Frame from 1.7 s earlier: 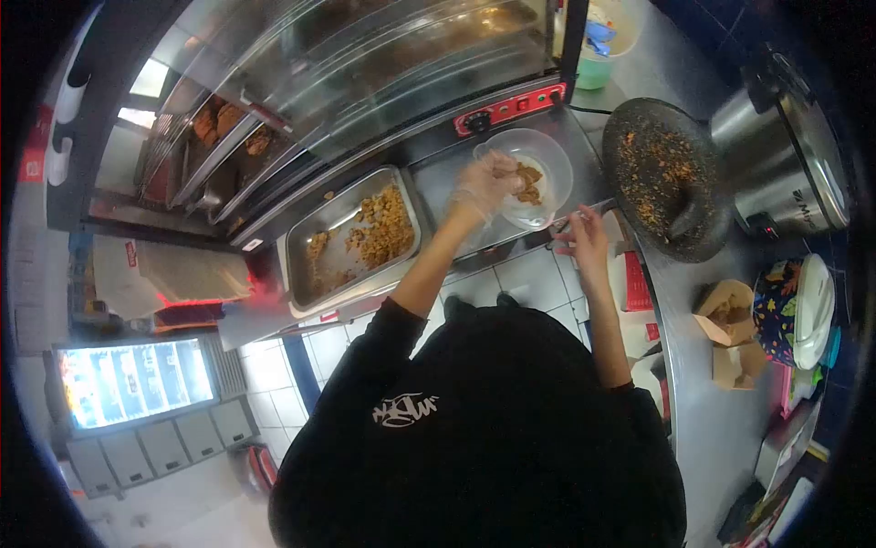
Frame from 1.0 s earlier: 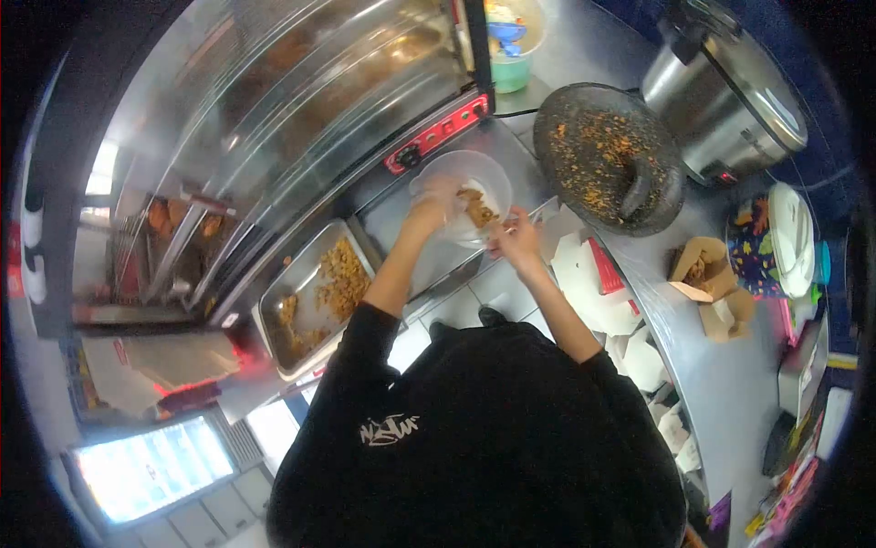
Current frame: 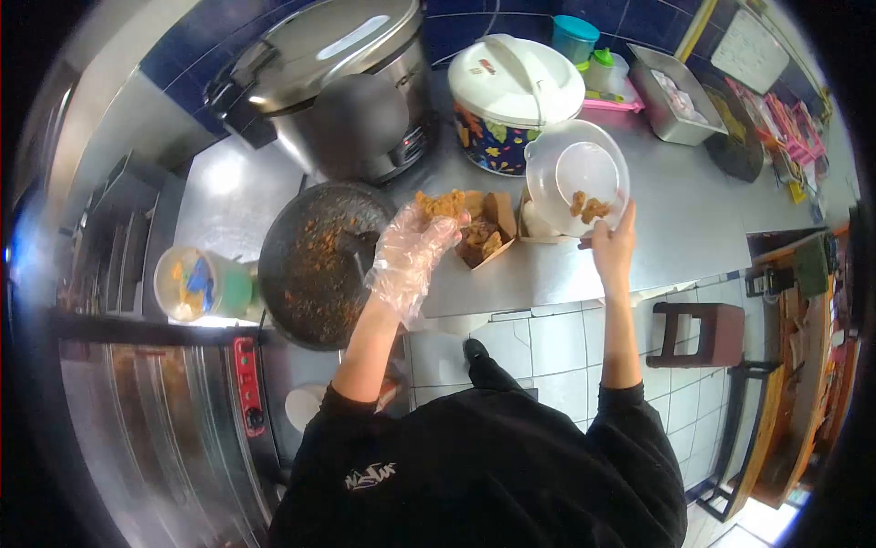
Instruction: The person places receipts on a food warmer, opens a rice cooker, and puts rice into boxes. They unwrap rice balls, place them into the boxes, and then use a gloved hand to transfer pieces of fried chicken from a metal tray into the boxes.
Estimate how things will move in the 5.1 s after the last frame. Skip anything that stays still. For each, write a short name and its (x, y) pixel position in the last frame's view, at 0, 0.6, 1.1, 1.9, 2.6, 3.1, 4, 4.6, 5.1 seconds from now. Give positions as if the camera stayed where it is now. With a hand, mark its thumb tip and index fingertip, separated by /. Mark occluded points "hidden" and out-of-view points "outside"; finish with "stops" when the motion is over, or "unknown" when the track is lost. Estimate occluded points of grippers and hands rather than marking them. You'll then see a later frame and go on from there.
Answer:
clear plastic bowl: (578, 178) (594, 181) (616, 188) (616, 184) (633, 191) (618, 168) (621, 186) stops
handful of fried chicken pieces: (441, 205) (538, 186) (543, 191) (542, 198) stops
left hand: (448, 216)/(443, 198) (537, 194)/(531, 177) (541, 189)/(535, 177) (542, 207)/(536, 190) (523, 173)/(532, 166) (492, 236)/(503, 227) (467, 222)/(473, 215) (473, 225)/(490, 220) (452, 228)/(461, 212)
right hand: (600, 222)/(614, 190) (618, 224)/(636, 199) (626, 235)/(648, 213) (621, 228)/(645, 211) (634, 236)/(658, 218) (616, 208)/(644, 192) (620, 228)/(644, 210) stops

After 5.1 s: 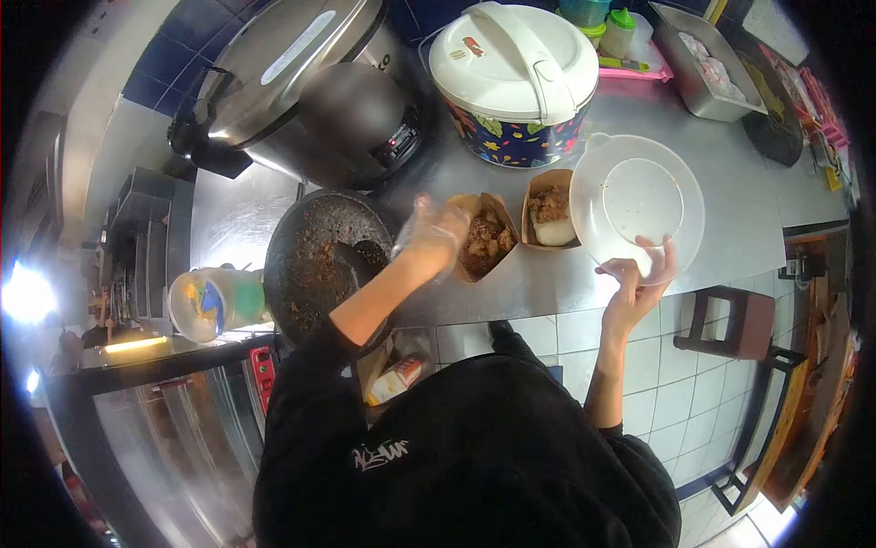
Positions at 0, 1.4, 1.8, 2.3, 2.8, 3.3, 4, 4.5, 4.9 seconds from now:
clear plastic bowl: (638, 208) (372, 337) (313, 430) (319, 408) stops
left hand: (445, 243)/(456, 222) (286, 444)/(274, 429) outside (323, 539)/(314, 532) (323, 521)/(313, 513) (333, 518)/(328, 511) (326, 524)/(323, 518) (365, 499)/(362, 493) (360, 515)/(357, 509)
right hand: (632, 258)/(667, 234) (420, 381)/(423, 327) (320, 428)/(311, 413) (320, 404)/(329, 378) (342, 420)/(335, 396) (340, 431)/(328, 409) (347, 435)/(337, 414) (341, 442)/(332, 421) (358, 444)/(350, 423)

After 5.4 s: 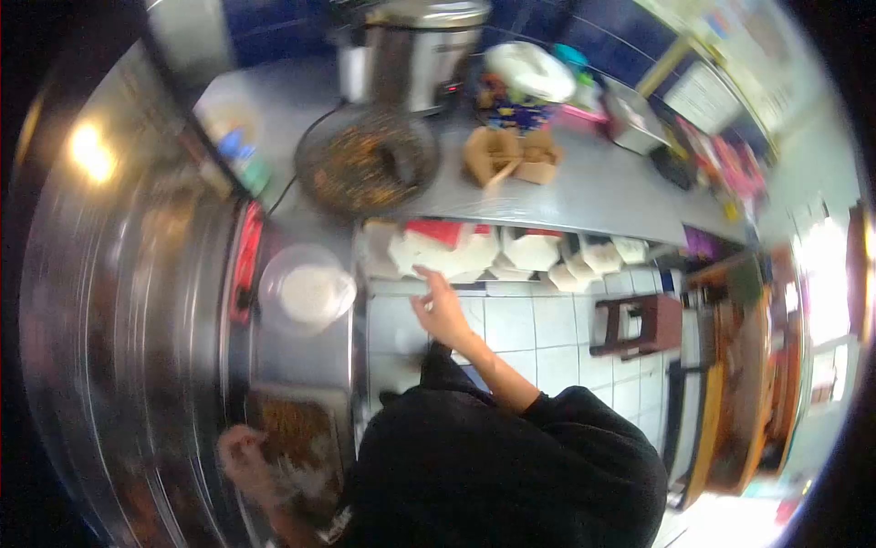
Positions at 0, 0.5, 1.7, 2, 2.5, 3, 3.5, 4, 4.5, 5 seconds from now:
metal tray of fried chicken bits: (297, 452) (297, 452) (297, 452) (297, 452) (291, 471) (305, 481) outside hidden hidden hidden
sliding glass door of food warmer: (123, 301) (123, 301) (123, 301) (123, 301) (123, 301) (123, 301) (123, 301) (108, 304) (127, 338) (150, 492)
left hand: (251, 437)/(245, 432) (346, 293)/(342, 284) (258, 541)/(253, 534) (286, 497)/(278, 497) (277, 502)/(262, 500) (307, 536)/(306, 540) outside unknown
right hand: (413, 296)/(417, 264) (523, 289)/(538, 271) (343, 357)/(332, 339) (344, 356)/(334, 339) (330, 366)/(323, 352) (316, 415)/(310, 409) outside (162, 507)/(131, 490) (188, 519)/(156, 495) outside

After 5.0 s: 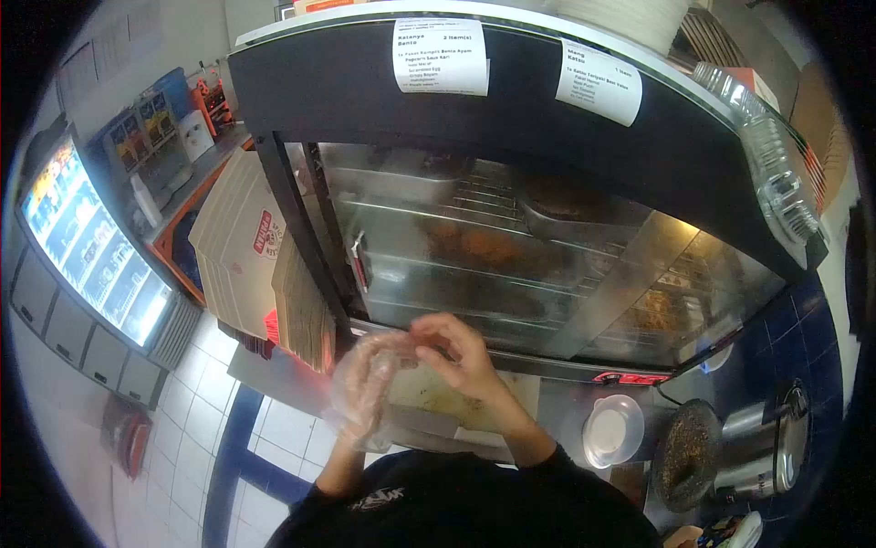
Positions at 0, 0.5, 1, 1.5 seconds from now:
left hand: (384, 355)/(398, 338) (554, 408)/(551, 355) (643, 506)/(655, 478) outside/(682, 544)
right hand: (421, 349)/(415, 322) (575, 426)/(574, 419) outside outside

